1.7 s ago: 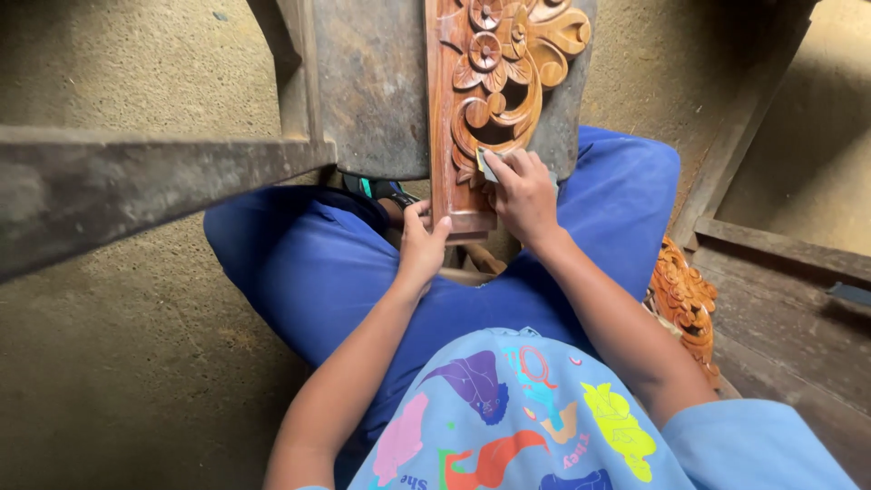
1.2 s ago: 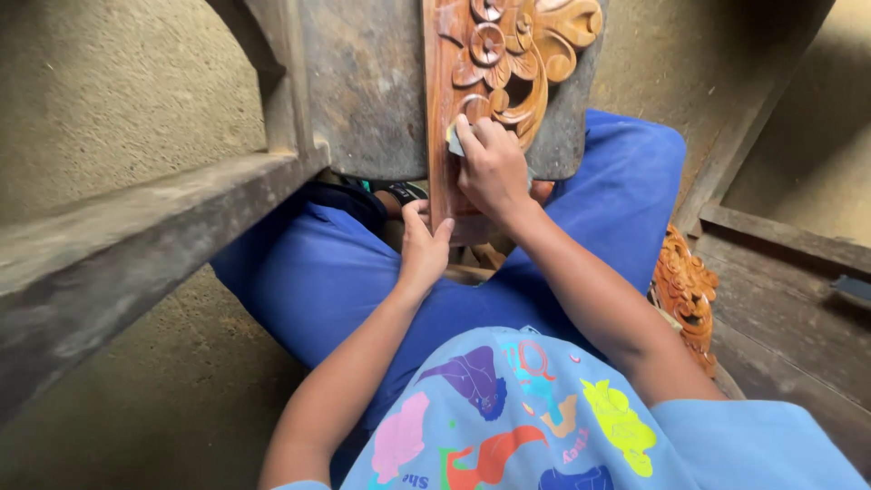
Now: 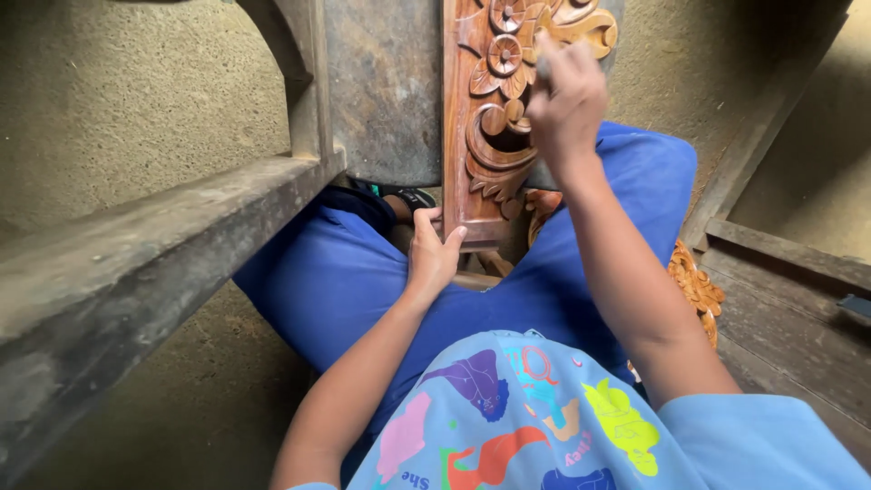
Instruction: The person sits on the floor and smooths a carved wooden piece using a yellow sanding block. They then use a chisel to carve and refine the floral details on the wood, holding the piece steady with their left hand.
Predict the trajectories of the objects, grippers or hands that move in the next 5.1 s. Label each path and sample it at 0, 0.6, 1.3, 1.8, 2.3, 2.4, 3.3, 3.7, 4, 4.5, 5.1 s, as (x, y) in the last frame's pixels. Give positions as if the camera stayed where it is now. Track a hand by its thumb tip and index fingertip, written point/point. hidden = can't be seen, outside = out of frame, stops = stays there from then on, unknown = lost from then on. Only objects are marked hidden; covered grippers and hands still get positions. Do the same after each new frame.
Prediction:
folded gray and yellow sandpaper: (543, 65) (520, 130) (535, 146) (559, 188) (478, 191) (455, 163) (553, 187) (545, 184) (567, 160) (548, 162) (565, 216)
left hand: (461, 231)/(439, 214) (463, 229)/(440, 210) (462, 231)/(440, 212) (457, 229)/(438, 212) (459, 225)/(440, 209) (459, 226)/(440, 209) (449, 221)/(435, 208) stops
right hand: (543, 76)/(528, 56) (526, 145)/(505, 121) (490, 169)/(465, 157) (520, 198)/(494, 184) (488, 185)/(471, 174) (473, 177)/(457, 166) (518, 208)/(499, 190) (511, 205)/(489, 192) (533, 172)/(516, 162) (505, 176)/(488, 163) (526, 222)/(505, 213)

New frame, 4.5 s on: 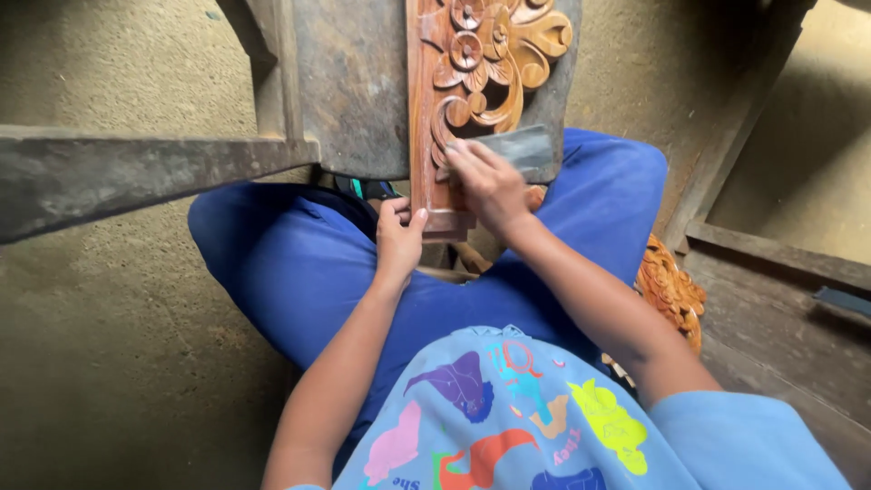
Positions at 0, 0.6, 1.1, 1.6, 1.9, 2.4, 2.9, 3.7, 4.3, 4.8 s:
folded gray and yellow sandpaper: (509, 150) (527, 200) (460, 217) (459, 213) (457, 225) (446, 213) (440, 209) (484, 188) (440, 237) (455, 214)
left hand: (423, 213)/(409, 202) (423, 212)/(408, 203) (424, 214)/(409, 202) (428, 218)/(409, 202) (426, 219)/(407, 201) (424, 217)/(407, 201) (419, 219)/(408, 200) (424, 215)/(409, 196) (429, 206)/(437, 215) (475, 206)/(467, 195)
right hand: (470, 165)/(453, 152) (491, 208)/(470, 200) (460, 225)/(456, 203) (462, 226)/(458, 200) (461, 233)/(457, 200) (457, 223)/(450, 194) (438, 221)/(433, 199) (494, 206)/(470, 189) (462, 240)/(459, 210) (465, 205)/(465, 209)

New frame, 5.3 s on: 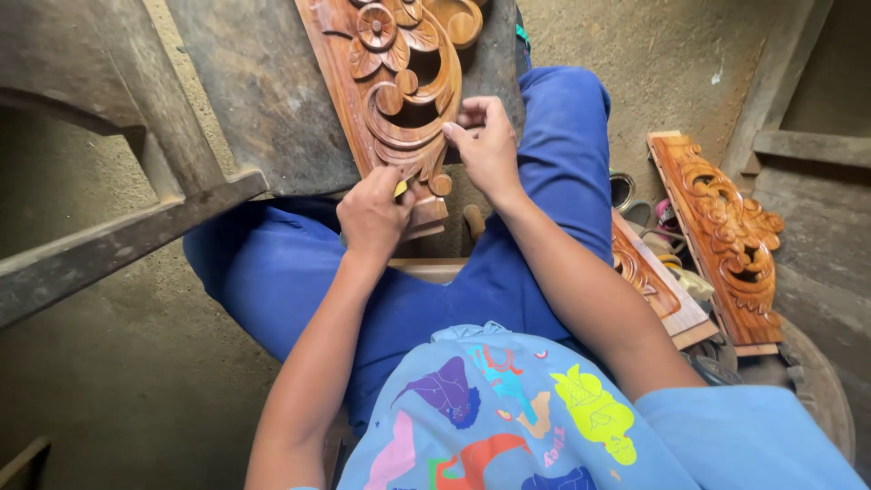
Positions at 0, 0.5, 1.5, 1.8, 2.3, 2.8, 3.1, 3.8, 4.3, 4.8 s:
carved floral wooden panel: (392, 71) (392, 72) (390, 78) (390, 76) (389, 80) (391, 78) (384, 78) (392, 71) (388, 99) (391, 99)
folded gray and yellow sandpaper: (400, 189) (401, 188) (395, 198) (397, 199) (393, 202) (377, 227) (390, 243) (449, 161) (434, 187) (432, 198)
left hand: (414, 187)/(403, 183) (415, 184)/(404, 184) (384, 199)/(393, 187) (382, 205)/(392, 186) (385, 204)/(393, 181) (397, 224)/(407, 201) (383, 227)/(377, 220) (345, 54)/(303, 40) (339, 111)/(310, 90) (338, 105)/(310, 84)
right hand: (448, 126)/(464, 108) (442, 129)/(460, 109) (444, 129)/(460, 111) (444, 130)/(460, 113) (441, 132)/(456, 116) (442, 130)/(458, 112) (419, 241)/(429, 206) (461, 162)/(451, 158) (437, 191)/(438, 189) (446, 185)/(438, 188)

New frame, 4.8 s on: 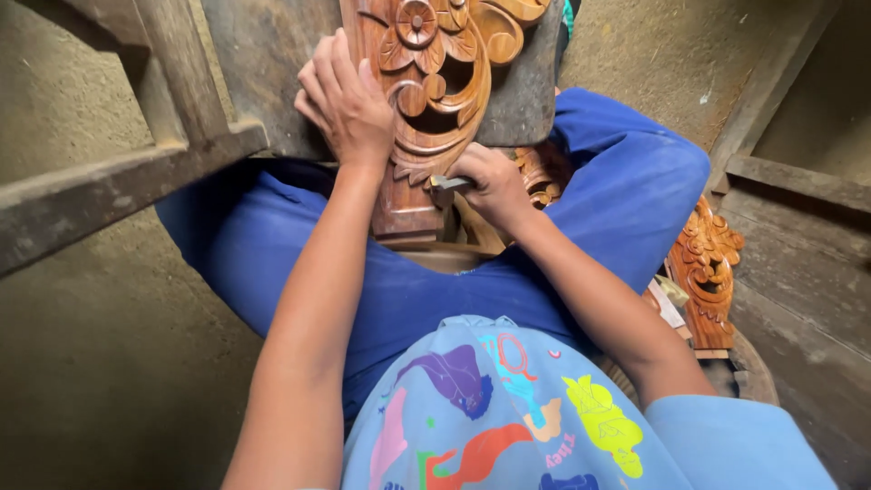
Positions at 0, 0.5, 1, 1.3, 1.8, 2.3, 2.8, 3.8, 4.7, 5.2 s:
carved floral wooden panel: (421, 71) (419, 71) (418, 68) (418, 59) (422, 44) (413, 11) (413, 16) (414, 18) stops
folded gray and yellow sandpaper: (450, 182) (481, 90) (478, 158) (482, 143) (525, 62) (490, 27) (495, 44) (490, 81) (508, 91) (521, 43)
left hand: (366, 68)/(338, 38) (362, 68)/(336, 40) (363, 66)/(337, 38) (361, 64)/(335, 34) outside outside stops
right hand: (467, 171)/(459, 173) (476, 102)/(496, 119) (478, 138)/(458, 114) (500, 146)/(476, 122) (517, 60)/(528, 62) (473, 32)/(488, 32) (476, 34)/(482, 31) (480, 40)/(484, 38) (500, 38)/(510, 35) (514, 32)/(520, 21)

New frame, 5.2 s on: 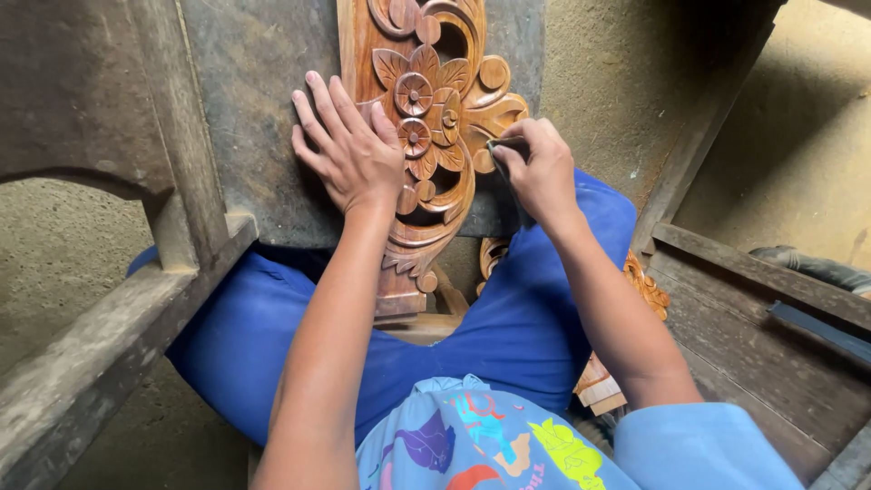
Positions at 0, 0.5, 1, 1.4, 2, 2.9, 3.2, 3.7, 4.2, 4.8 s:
carved floral wooden panel: (421, 142) (417, 136) (419, 143) (417, 142) (414, 140) (420, 141) (419, 120) (424, 136) stops
folded gray and yellow sandpaper: (506, 161) (563, 135) (525, 123) (481, 137) (478, 170) (534, 101) (534, 101) (547, 104) (535, 161) (528, 131)
right hand: (501, 150)/(507, 144) (483, 138)/(485, 135) (515, 120)/(522, 122) (473, 136)/(475, 126) (462, 126)/(468, 120) (542, 112)/(519, 92) (500, 137)/(498, 111) (512, 120)/(505, 95) (551, 158)/(543, 135) (523, 115)/(528, 105)

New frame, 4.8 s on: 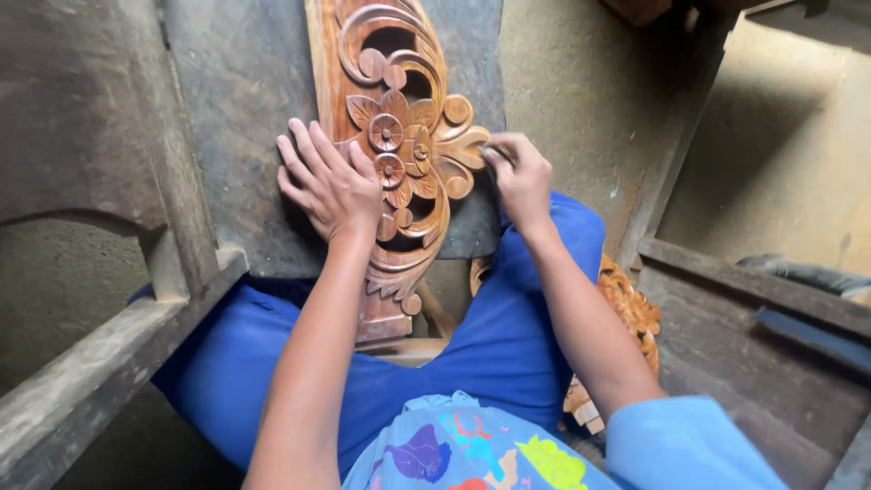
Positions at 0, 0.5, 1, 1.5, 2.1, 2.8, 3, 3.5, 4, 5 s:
carved floral wooden panel: (397, 166) (395, 165) (395, 168) (396, 164) (393, 166) (394, 174) (396, 178) (392, 199) (393, 200) (393, 192)
folded gray and yellow sandpaper: (494, 161) (480, 159) (470, 151) (480, 153) (483, 141) (472, 212) (554, 253) (621, 272) (585, 314) (459, 245)
left hand: (354, 143)/(314, 126) (351, 145)/(311, 126) (352, 145)/(310, 127) (354, 147)/(311, 128) (350, 145)/(307, 127) (352, 148)/(310, 129) (353, 152)/(312, 133) (404, 329)/(375, 280) (401, 370)/(392, 319) (399, 286)/(393, 252)
right hand: (488, 146)/(491, 138) (483, 161)/(477, 154) (490, 150)/(477, 140) (497, 150)/(481, 133) (448, 162)/(431, 136) (471, 179)/(467, 178) (572, 211)/(560, 224) (653, 261)/(636, 266) (610, 285)/(586, 272) (447, 234)/(459, 236)

